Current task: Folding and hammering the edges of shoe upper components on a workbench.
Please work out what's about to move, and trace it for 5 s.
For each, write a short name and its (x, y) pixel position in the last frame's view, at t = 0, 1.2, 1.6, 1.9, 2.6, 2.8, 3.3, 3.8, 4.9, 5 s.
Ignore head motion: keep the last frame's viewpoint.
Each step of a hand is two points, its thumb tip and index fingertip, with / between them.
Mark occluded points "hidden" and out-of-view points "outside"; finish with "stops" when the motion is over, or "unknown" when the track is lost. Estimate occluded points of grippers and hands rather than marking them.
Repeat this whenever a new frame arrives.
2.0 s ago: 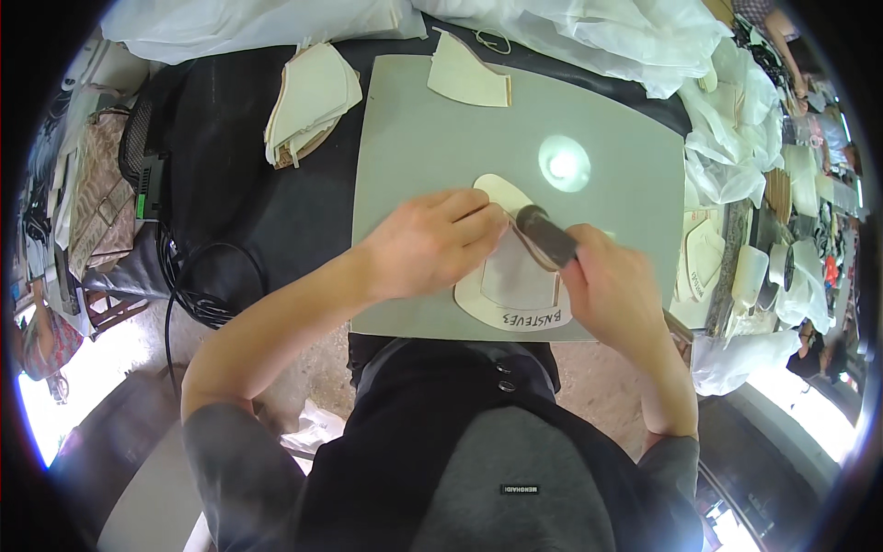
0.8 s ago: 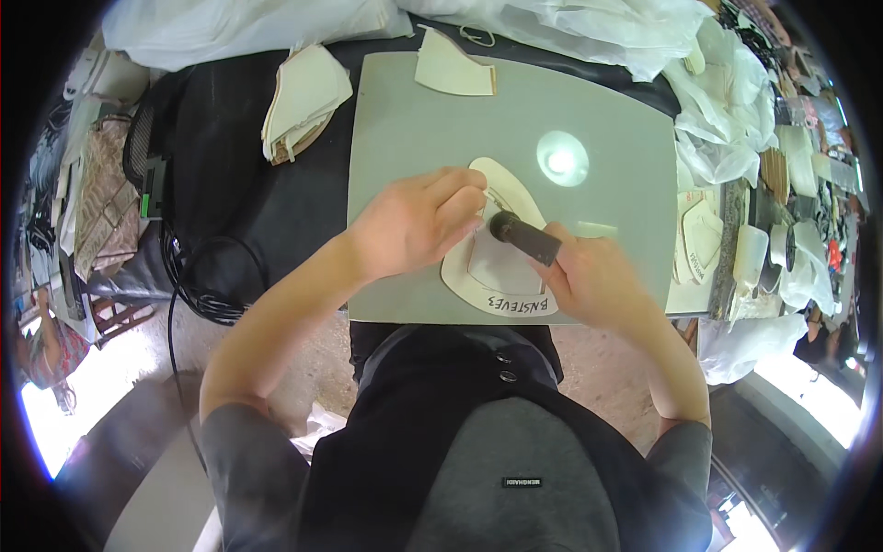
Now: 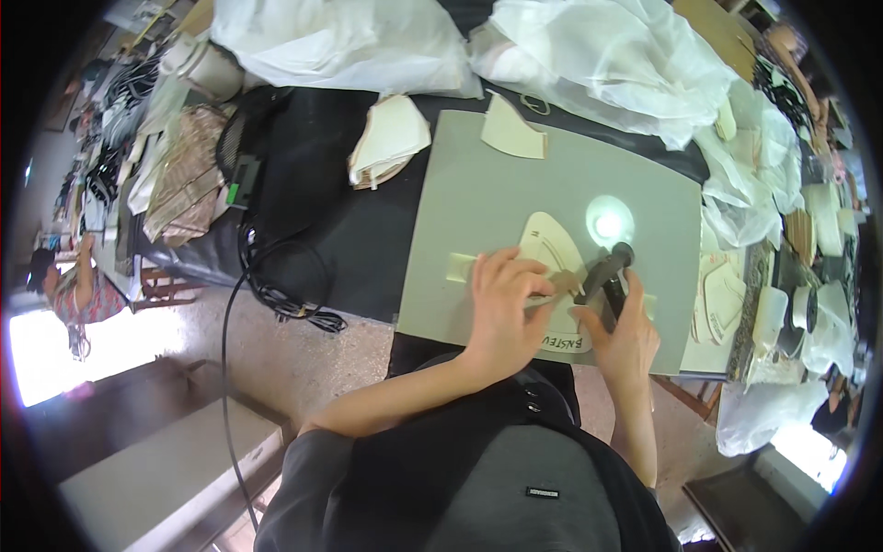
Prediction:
hammer with black-taped wooden handle: (614, 290) (607, 290) (605, 294) (602, 293) (596, 301) (590, 292) (660, 290) stops
cream template marked BNSTEVE3: (556, 265) (556, 265) (556, 265) (556, 265) (556, 265) (556, 265) (556, 265) (551, 290) (563, 303) (564, 302)
stack of white and brown shoe upper pieces: (388, 139) (388, 139) (412, 137) (408, 130) (664, 215) (649, 196) stops
white shoe upper piece with brown edge: (559, 287) (471, 216) stops
white shoe upper piece with brown edge: hidden hidden hidden hidden hidden (673, 216) (504, 228) (511, 237) (556, 295) (556, 295)
left hand: (540, 304)/(540, 281) (387, 132)/(360, 126) (420, 147)/(373, 116) (415, 137)/(352, 84) (654, 216)/(661, 182) (664, 199)/(669, 177) (496, 227)/(500, 219) (502, 234)/(506, 225) (554, 289)/(569, 268) (554, 289)/(568, 268)
right hand: (572, 310)/(625, 269) (576, 308)/(621, 268) (575, 304)/(616, 269) (575, 304)/(613, 271) (566, 301)/(605, 283) (567, 299)/(602, 278) (619, 296)/(650, 268) (577, 339)/(585, 318) (573, 339)/(594, 308) (573, 340)/(591, 308)

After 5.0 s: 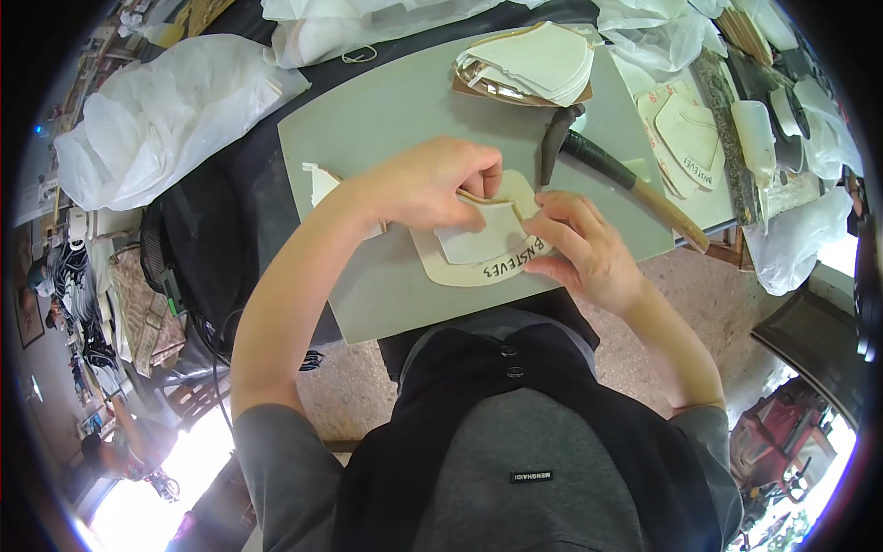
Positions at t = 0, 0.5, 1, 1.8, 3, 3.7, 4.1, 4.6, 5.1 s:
hammer with black-taped wooden handle: (607, 164) (607, 164) (607, 164) (607, 164) (607, 164) (580, 209) (563, 224) (573, 210) (549, 217)
white shoe upper piece with brown edge: (480, 230) (481, 231) (475, 225) (491, 230) (505, 230) (508, 230) (509, 235) (493, 236) (491, 235)
left hand: (475, 225)/(479, 194) (475, 227)/(473, 200) (456, 222)/(444, 181) (474, 218)/(485, 205) (478, 242)/(494, 218) (477, 239)/(496, 215) (476, 239)/(496, 216) (453, 235)/(471, 212) (456, 232)/(471, 212)
right hand: (530, 266)/(527, 226) (531, 265)/(523, 226) (532, 266)/(519, 244) (527, 253)/(512, 220) (551, 246)/(533, 207) (574, 227)/(580, 210) (559, 238)/(577, 222) (551, 231)/(570, 216) (550, 230)/(566, 216)

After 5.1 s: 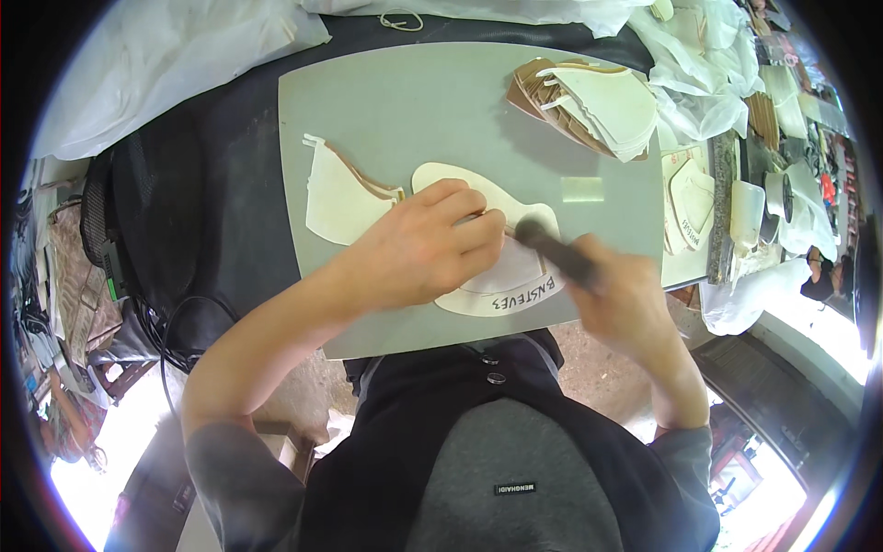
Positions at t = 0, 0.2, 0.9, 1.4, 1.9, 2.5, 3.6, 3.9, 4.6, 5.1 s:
hammer with black-taped wooden handle: (564, 257) (555, 265) (568, 249) (544, 255) (563, 240) (543, 230) (527, 214) (499, 205) (569, 252) (611, 215)
white shoe upper piece with brown edge: (505, 264) (493, 261) (498, 263) (492, 263) (495, 261) (493, 260) (492, 255) (491, 253) stops
left hand: (465, 252)/(490, 236) (460, 239)/(483, 223) (461, 244)/(481, 225) (465, 234)/(477, 218) (461, 233)/(472, 221) (458, 240)/(464, 219) (445, 245)/(447, 233) (455, 247)/(443, 231) (450, 243)/(457, 221) (430, 209)/(439, 194)
right hand: (566, 271)/(583, 260) (557, 279)/(568, 264) (551, 272)/(569, 261) (543, 267)/(557, 257) (545, 259)/(564, 250) (535, 257)/(558, 246) (521, 234)/(546, 224) (502, 225)/(535, 216) (580, 272)/(586, 259) (601, 231)/(616, 215)

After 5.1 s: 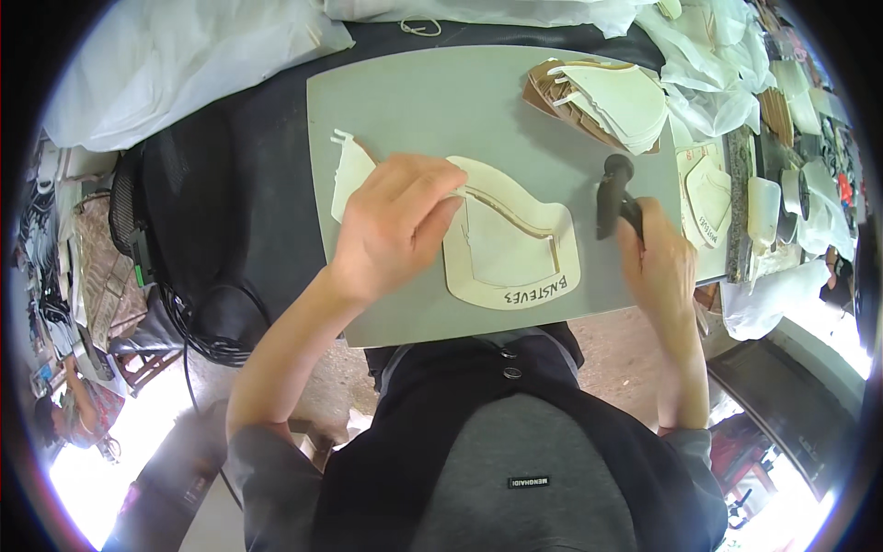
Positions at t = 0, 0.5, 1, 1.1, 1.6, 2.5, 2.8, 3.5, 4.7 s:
hammer with black-taped wooden handle: (628, 210) (647, 215) stops
white shoe upper piece with brown edge: (505, 244) (488, 246) (485, 242) (480, 240) (482, 234) (483, 228) (486, 234) (485, 242) (496, 256)
left hand: (452, 202)/(461, 187) (470, 207)/(476, 197) (451, 186)/(458, 173) (448, 191)/(458, 178) (448, 229)/(449, 208) (435, 187)/(435, 187) (456, 199)/(456, 197) (469, 210)/(445, 168) (476, 216)/(449, 175)
right hand: (619, 226)/(633, 210) (511, 273)/(512, 254) (511, 274)/(508, 250) (509, 273)/(503, 241) (509, 259)/(502, 218) (503, 281)/(487, 260) (499, 279)/(487, 257) (500, 215)/(507, 211) (504, 220)/(506, 214)

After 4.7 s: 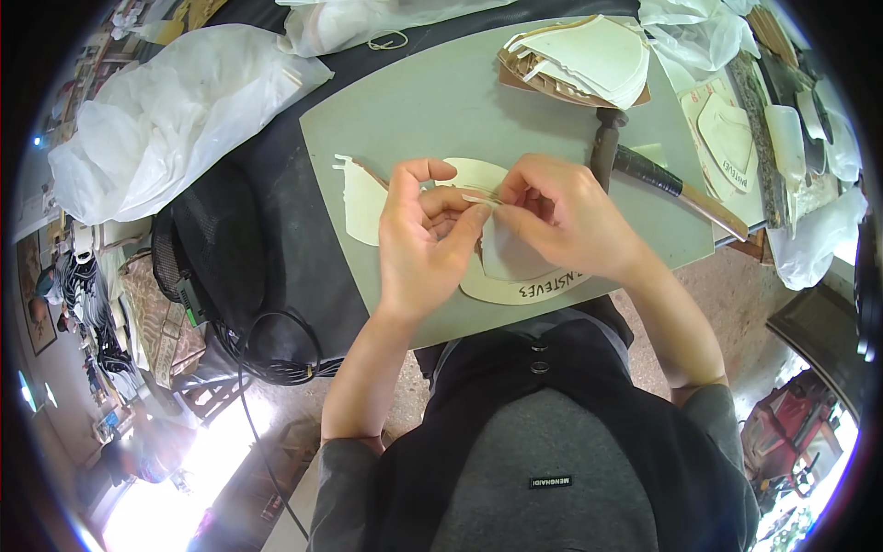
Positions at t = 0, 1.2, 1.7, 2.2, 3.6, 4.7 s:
left hand: (482, 208)/(448, 174) (477, 210)/(446, 175) (471, 207)/(482, 194) (478, 204)/(487, 192) (451, 227)/(483, 209) (459, 223)/(488, 200)
right hand: (511, 207)/(512, 200) (520, 214)/(520, 203) (545, 259)/(527, 226) (557, 259)/(520, 221) (552, 262)/(517, 219) (648, 192)/(642, 151)

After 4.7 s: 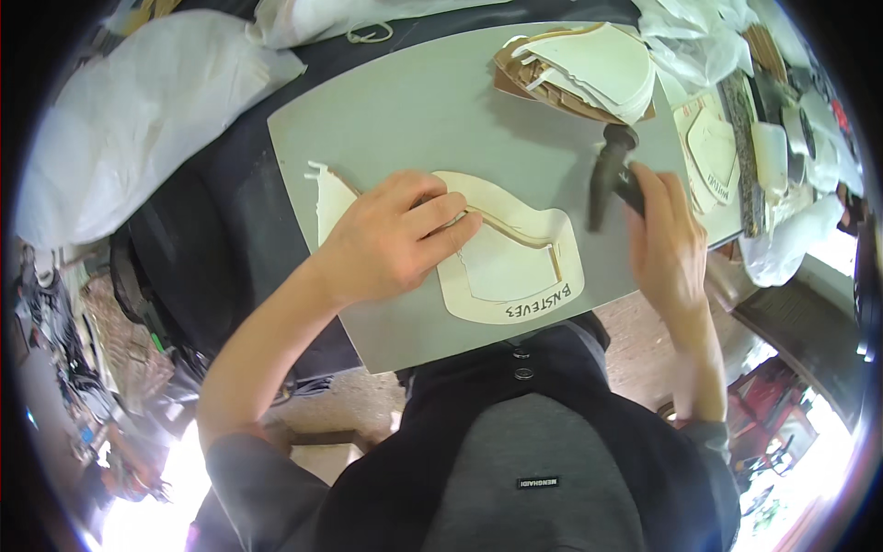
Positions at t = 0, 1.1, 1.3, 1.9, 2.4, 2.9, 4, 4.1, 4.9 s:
hammer with black-taped wooden handle: (631, 189) (547, 231) (550, 217) (553, 204) (553, 188) (548, 193) (588, 250) (584, 251) (633, 218)
left hand: (441, 236)/(475, 214) (449, 229)/(466, 211) (446, 228)/(464, 215) (454, 226)/(460, 217) (446, 237)/(455, 221) (454, 228)/(429, 221) (470, 310)/(486, 262) (468, 306)/(484, 261) (463, 229)/(451, 224)
right hand: (637, 207)/(637, 168) (547, 251)/(571, 236) (549, 242)/(573, 224) (536, 236)/(563, 218) (536, 226)/(562, 209) (538, 224)/(552, 203) (587, 267)/(611, 253) (588, 266)/(611, 252) (531, 290)/(554, 216)

